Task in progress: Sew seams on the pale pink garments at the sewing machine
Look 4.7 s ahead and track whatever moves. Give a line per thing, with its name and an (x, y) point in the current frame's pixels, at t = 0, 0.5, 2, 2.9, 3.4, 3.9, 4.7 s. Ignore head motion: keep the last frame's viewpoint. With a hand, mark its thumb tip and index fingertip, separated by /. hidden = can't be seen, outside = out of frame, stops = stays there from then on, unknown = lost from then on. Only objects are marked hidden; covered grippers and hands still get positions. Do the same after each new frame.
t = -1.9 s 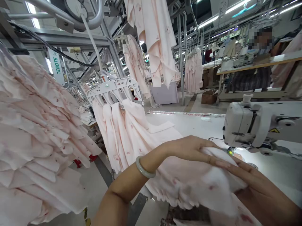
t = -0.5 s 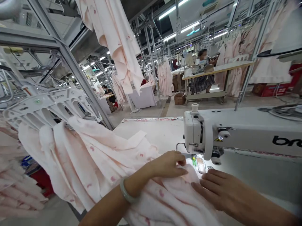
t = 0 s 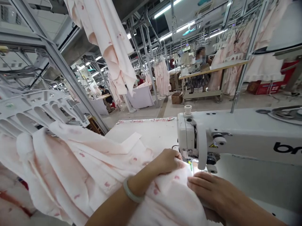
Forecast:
pale pink printed garment: (142, 164) (138, 170) (138, 167) (139, 177) (139, 177) (138, 167) (138, 170)
left hand: (184, 167)/(182, 167) (187, 176)/(187, 177) (180, 165)/(180, 166) (187, 206)/(189, 204) (192, 213)/(201, 204) (190, 182)/(194, 177) (193, 184)/(186, 187)
right hand: (202, 188)/(189, 190) (207, 200)/(192, 199) (201, 188)/(191, 175) unknown

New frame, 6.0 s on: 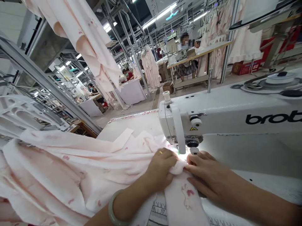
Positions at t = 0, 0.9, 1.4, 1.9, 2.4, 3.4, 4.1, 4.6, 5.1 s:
pale pink printed garment: (130, 163) (132, 161) (133, 161) (131, 162) (131, 162) (127, 162) (128, 163) (131, 160) (131, 155)
left hand: (173, 167)/(179, 169) (179, 169)/(182, 171) (183, 170)/(181, 175) (177, 167)/(181, 169) (183, 170)/(181, 174) (176, 159)/(173, 161) (178, 173)/(182, 172) (183, 182)/(188, 174) (178, 170)/(180, 163)
right hand: (187, 176)/(183, 176) (189, 162)/(185, 165) unknown

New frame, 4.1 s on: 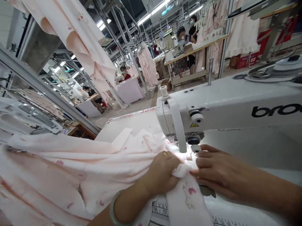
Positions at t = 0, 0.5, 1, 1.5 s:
pale pink printed garment: (127, 163) (130, 161) (131, 155) (128, 157)
left hand: (180, 171)/(184, 170) (185, 181)/(190, 172) (179, 168)/(181, 161) (180, 164)/(178, 164)
right hand: (195, 176)/(202, 185) (196, 170)/(196, 174) (194, 167)/(183, 159) (194, 173)/(188, 172)

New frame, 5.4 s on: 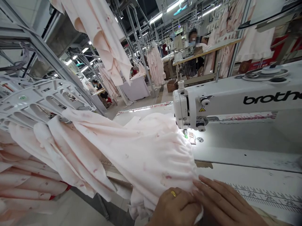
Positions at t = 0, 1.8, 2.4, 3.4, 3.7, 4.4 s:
pale pink printed garment: (149, 151) (149, 136) (148, 136) (147, 129) (147, 132) (146, 132)
left hand: (196, 211)/(199, 212) (187, 149)/(191, 143) (185, 149)/(190, 145) (179, 149)/(181, 151) (185, 149)/(182, 156) (186, 155)/(190, 154)
right hand: (209, 209)/(190, 192) (194, 165)/(198, 177) (192, 155)/(191, 164) (193, 150)/(190, 154) (193, 157)/(190, 160) (196, 160)/(196, 167)

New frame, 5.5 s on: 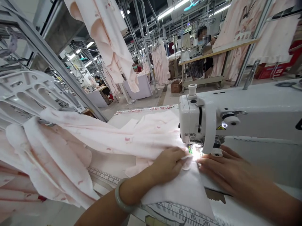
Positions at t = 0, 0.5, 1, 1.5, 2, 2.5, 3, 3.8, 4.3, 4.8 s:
left hand: (185, 159)/(191, 161) (189, 165)/(191, 165) (187, 169)/(190, 167) (187, 160)/(187, 161) (189, 164)/(188, 167) (180, 168)/(185, 169) (189, 165)/(189, 167) (189, 165)/(188, 166) (189, 164)/(188, 167) (190, 170)/(190, 167)
right hand: (203, 167)/(199, 168) (208, 163)/(199, 171) (205, 168)/(192, 166) (204, 168)/(198, 169) (200, 177)/(197, 182) (199, 187)/(201, 192) (200, 180)/(195, 177) (198, 180)/(199, 184) (199, 176)/(196, 179) (203, 169)/(197, 174)

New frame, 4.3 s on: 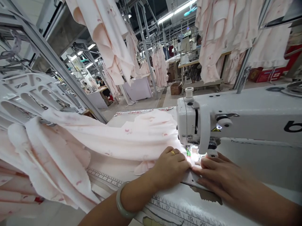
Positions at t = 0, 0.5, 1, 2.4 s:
pale pink printed garment: (139, 138) (139, 137) (139, 136) (127, 132)
left hand: (187, 166)/(186, 168) (188, 171)/(188, 168) (180, 167)/(186, 158) (168, 148)/(163, 141)
right hand: (197, 177)/(194, 180) (200, 170)/(194, 175) (198, 172)/(192, 161) unknown

